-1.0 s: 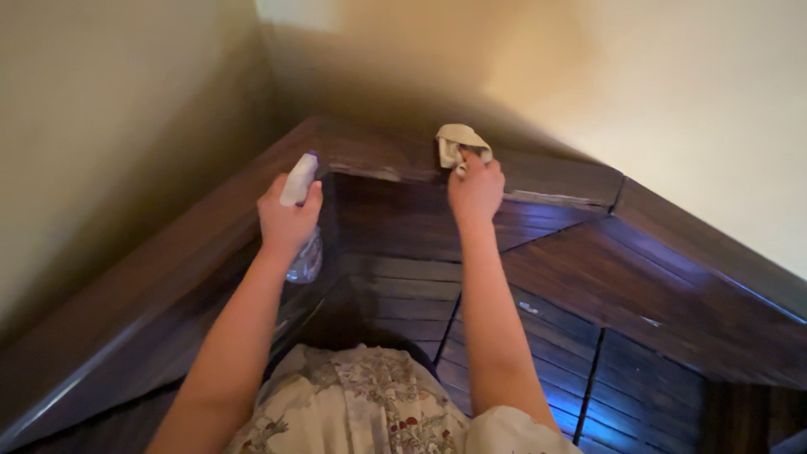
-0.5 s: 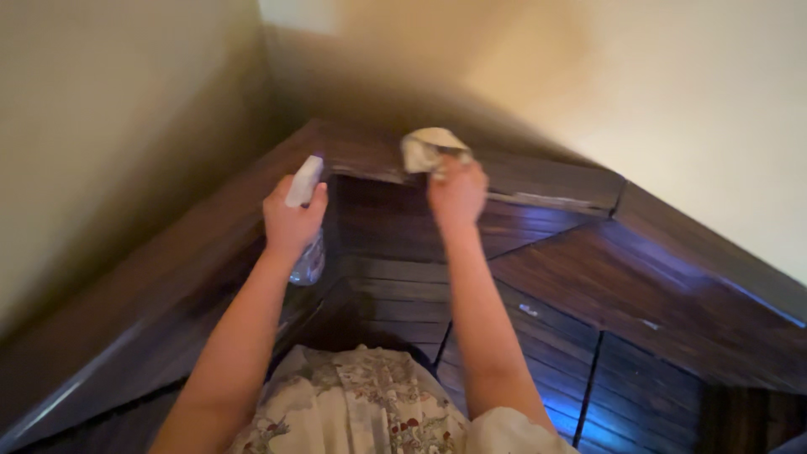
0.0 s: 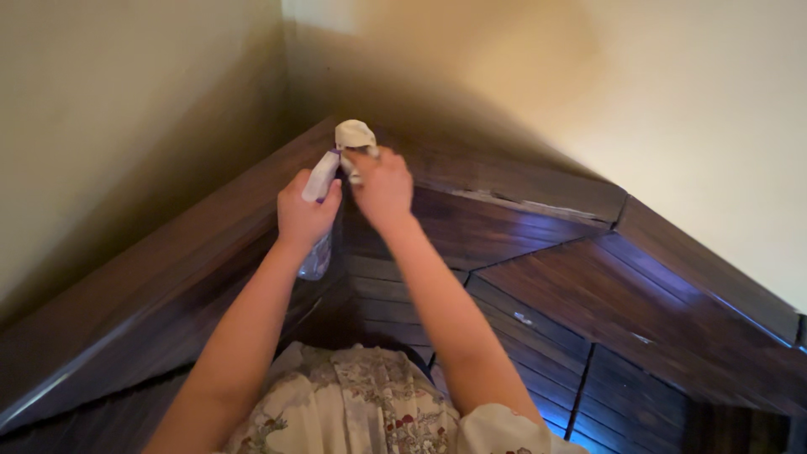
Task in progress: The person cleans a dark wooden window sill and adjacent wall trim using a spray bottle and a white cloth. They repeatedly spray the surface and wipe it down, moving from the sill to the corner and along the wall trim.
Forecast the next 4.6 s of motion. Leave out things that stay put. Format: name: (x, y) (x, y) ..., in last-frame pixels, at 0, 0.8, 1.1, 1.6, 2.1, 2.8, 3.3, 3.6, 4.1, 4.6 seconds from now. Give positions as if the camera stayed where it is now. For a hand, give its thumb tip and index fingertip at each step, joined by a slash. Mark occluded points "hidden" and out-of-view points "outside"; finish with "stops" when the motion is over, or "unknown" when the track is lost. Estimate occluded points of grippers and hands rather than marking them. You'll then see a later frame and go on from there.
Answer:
clear spray bottle with white and purple nozzle: (318, 214) (313, 213) (311, 213) (313, 215) (313, 218) (335, 224) (371, 224) (379, 224) (391, 224) (397, 223)
white cleaning cloth: (356, 143) (432, 156) (438, 155) (427, 157) (475, 154) (463, 163) (483, 165) (444, 161) (489, 165) (511, 173)
left hand: (337, 181)/(321, 187) (330, 182)/(317, 183) (328, 184)/(313, 184) (328, 188)/(316, 183) (331, 192)/(320, 187) (356, 199)/(344, 194) (396, 197)/(384, 193) (404, 196)/(391, 194) (416, 198)/(404, 194) (422, 198)/(408, 195)
right hand: (360, 178)/(353, 157) (437, 182)/(437, 164) (436, 183)/(435, 162) (424, 192)/(419, 165) (470, 178)/(475, 159) (467, 186)/(468, 166) (488, 190)/(489, 173) (441, 193)/(440, 171) (489, 191)/(494, 175) (515, 197)/(516, 179)

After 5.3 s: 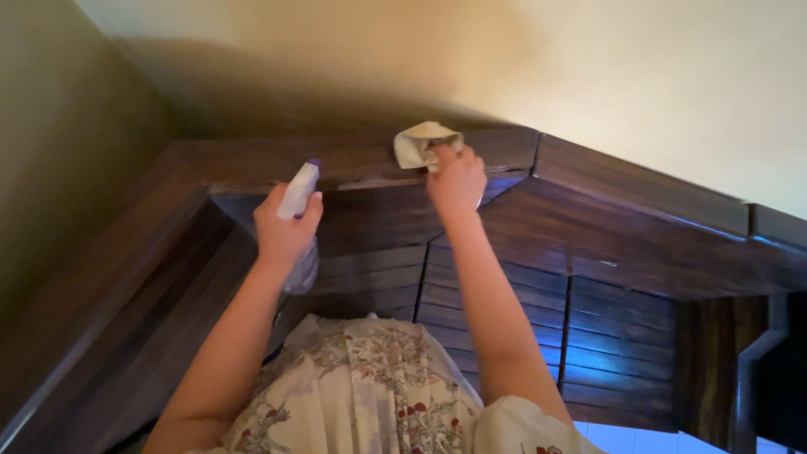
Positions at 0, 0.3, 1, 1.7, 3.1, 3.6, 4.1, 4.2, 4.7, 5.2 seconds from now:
clear spray bottle with white and purple nozzle: (299, 227) (302, 226) (311, 229) (309, 230) (327, 219) (334, 216) (335, 221) (335, 220) (324, 232) (302, 235)
white cleaning cloth: (426, 145) (375, 150) (393, 151) (389, 152) (450, 152) (419, 154) (402, 158) (414, 155) (385, 156) (425, 135)
left hand: (318, 194)/(304, 193) (321, 194)/(307, 192) (333, 195)/(317, 173) (332, 196)/(319, 175) (350, 186)/(332, 192) (359, 184)/(343, 184) (362, 188)/(348, 182) (361, 189)/(348, 183) (347, 199)/(334, 199) (323, 200)/(308, 200)
right hand: (434, 167)/(434, 151) (389, 175)/(383, 160) (396, 185)/(390, 160) (405, 181)/(399, 161) (453, 178)/(458, 154) (434, 177)/(428, 158) (405, 189)/(400, 168) (424, 180)/(423, 163) (385, 185)/(381, 162) (425, 162)/(431, 141)

